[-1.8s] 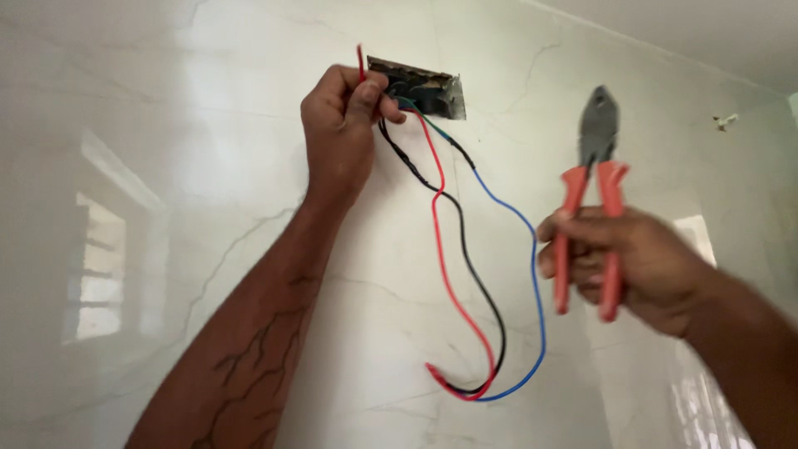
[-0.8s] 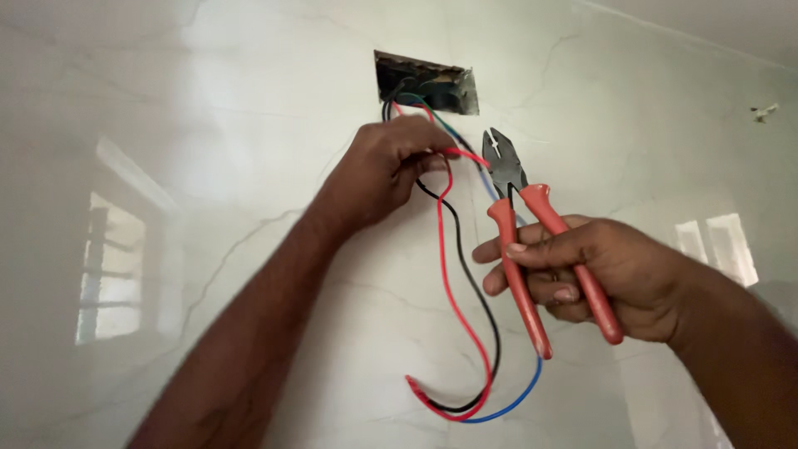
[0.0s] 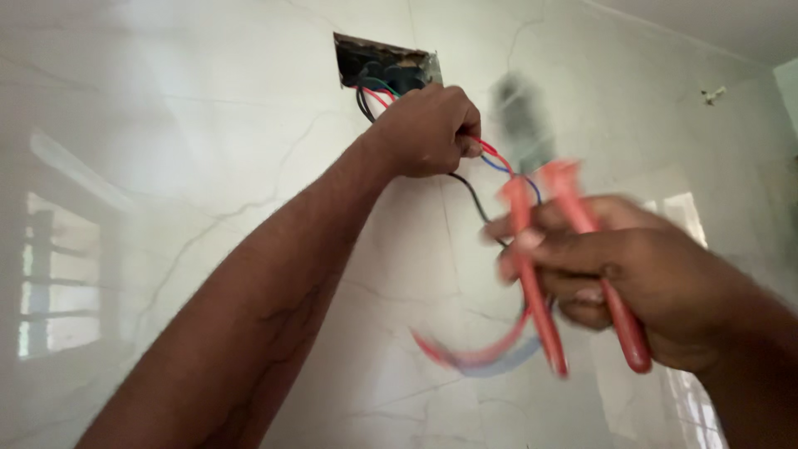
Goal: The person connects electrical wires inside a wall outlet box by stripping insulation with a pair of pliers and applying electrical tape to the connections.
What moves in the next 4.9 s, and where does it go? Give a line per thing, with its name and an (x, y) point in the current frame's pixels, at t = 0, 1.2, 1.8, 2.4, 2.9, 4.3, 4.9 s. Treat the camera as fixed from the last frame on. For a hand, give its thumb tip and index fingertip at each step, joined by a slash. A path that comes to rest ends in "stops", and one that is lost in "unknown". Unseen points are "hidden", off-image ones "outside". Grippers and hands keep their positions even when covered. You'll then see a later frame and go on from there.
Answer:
red-handled pliers: (539, 193) (499, 226) (502, 234) (500, 229) (506, 225) (591, 254) (559, 209)
bunch of red, black and blue wires: (489, 156) (473, 177) (476, 174) (476, 169) (479, 165) (469, 144) (467, 178)
left hand: (470, 151)/(463, 146) (483, 182)/(472, 187) (468, 181)/(471, 157) (444, 156)/(447, 161) (442, 157)/(450, 161) (457, 111)/(454, 135) (474, 127)/(467, 139)
right hand: (536, 239)/(514, 243) (482, 241)/(472, 259) (488, 246)/(470, 261) (489, 233)/(474, 261) (492, 234)/(482, 258) (558, 224)/(553, 247) (538, 244)/(541, 252)

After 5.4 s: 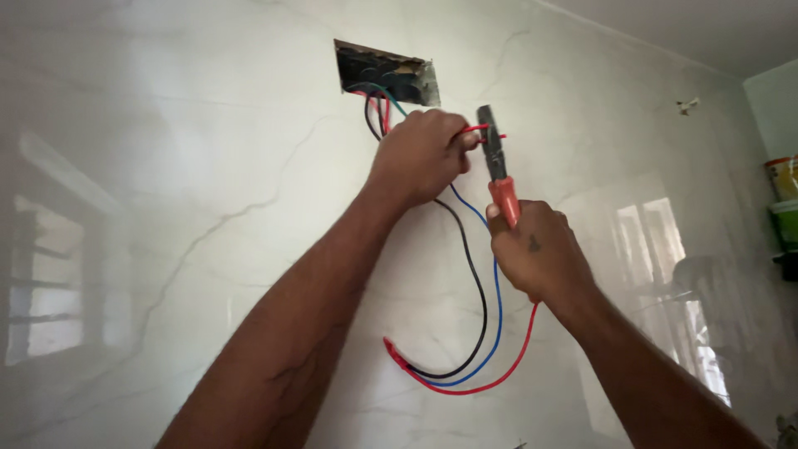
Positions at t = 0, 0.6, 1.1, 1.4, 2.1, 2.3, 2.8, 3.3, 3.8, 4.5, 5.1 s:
red-handled pliers: (501, 187) (492, 184) (495, 196) (491, 170) (492, 178) (504, 152) (489, 187) (491, 182) (482, 192) (492, 190) (481, 185)
bunch of red, black and blue wires: (451, 187) (442, 193) (444, 213) (437, 201) (448, 247) (446, 209) (450, 191) (450, 198) (445, 205) (453, 211) (434, 207)
left hand: (472, 137)/(459, 153) (452, 137)/(445, 147) (480, 187)/(444, 176) (480, 142)/(444, 153) (465, 111)/(434, 134) (468, 125)/(442, 128) (461, 134)/(437, 139) (454, 136)/(440, 143) (449, 141)/(442, 148) (451, 147)/(438, 155) (453, 157)/(427, 162)
right hand: (492, 208)/(503, 244) (486, 208)/(499, 238) (486, 224)/(502, 246) (488, 194)/(492, 224) (480, 174)/(449, 196) (483, 176)/(467, 186) (476, 217)/(472, 208) (486, 200)/(508, 218) (473, 211)/(470, 235) (478, 206)/(509, 238) (472, 202)/(474, 221)

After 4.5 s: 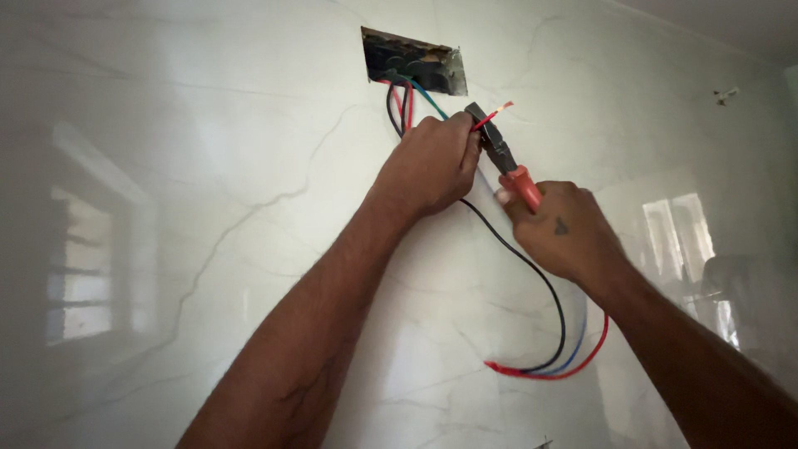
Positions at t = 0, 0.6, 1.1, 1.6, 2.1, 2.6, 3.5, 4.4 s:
red-handled pliers: (516, 181) (506, 176) (250, 272) (301, 441) outside outside hidden hidden
bunch of red, black and blue wires: (476, 202) (457, 199) (200, 249) (206, 268) (202, 273) (199, 277) (66, 238) (4, 226)
left hand: (476, 137)/(462, 145) (477, 147)/(450, 152) (205, 171)/(188, 179) (194, 182)/(173, 196) unknown
right hand: (502, 197)/(533, 231) (495, 193)/(497, 213) (225, 282)/(230, 273) outside/(293, 435) outside outside (106, 172)/(113, 165) (27, 183)/(29, 165)

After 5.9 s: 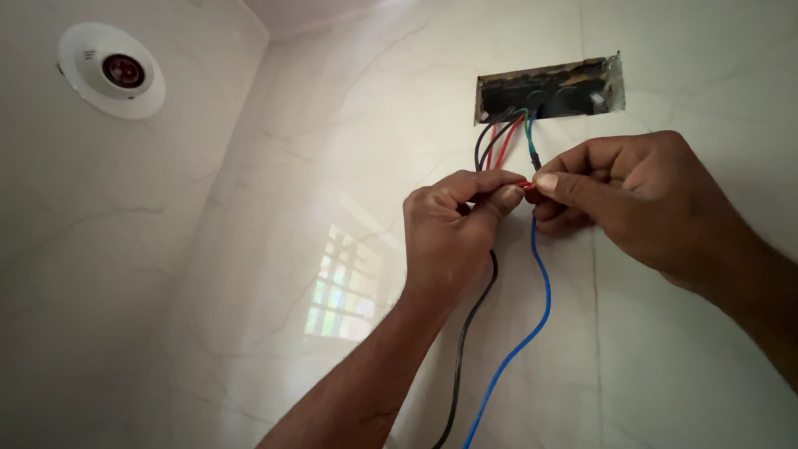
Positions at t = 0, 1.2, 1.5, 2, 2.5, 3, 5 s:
bunch of red, black and blue wires: (519, 224) (519, 228) (513, 230) (508, 226) (512, 236) (508, 217) (499, 238)
left hand: (512, 190)/(519, 182) (503, 194)/(520, 189) (494, 198)/(513, 186) (493, 190)/(508, 186) (490, 208)/(513, 196) (491, 179)/(505, 177) (476, 211)/(493, 207)
right hand: (543, 180)/(537, 185) (547, 206)/(558, 212) (538, 192)/(545, 221) (531, 206)/(533, 193) (524, 205)/(525, 217) (529, 203)/(531, 171) (490, 221)/(491, 222)

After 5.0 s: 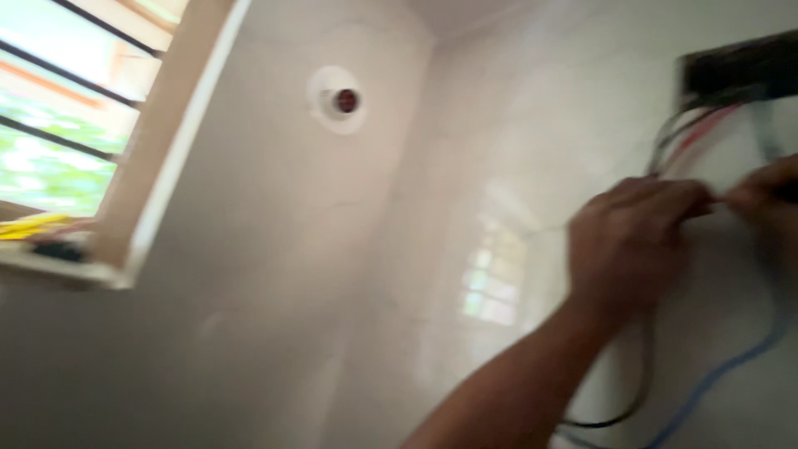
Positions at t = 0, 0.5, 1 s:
left hand: (681, 209)/(704, 205) (484, 268)/(484, 264) (59, 332)/(48, 345)

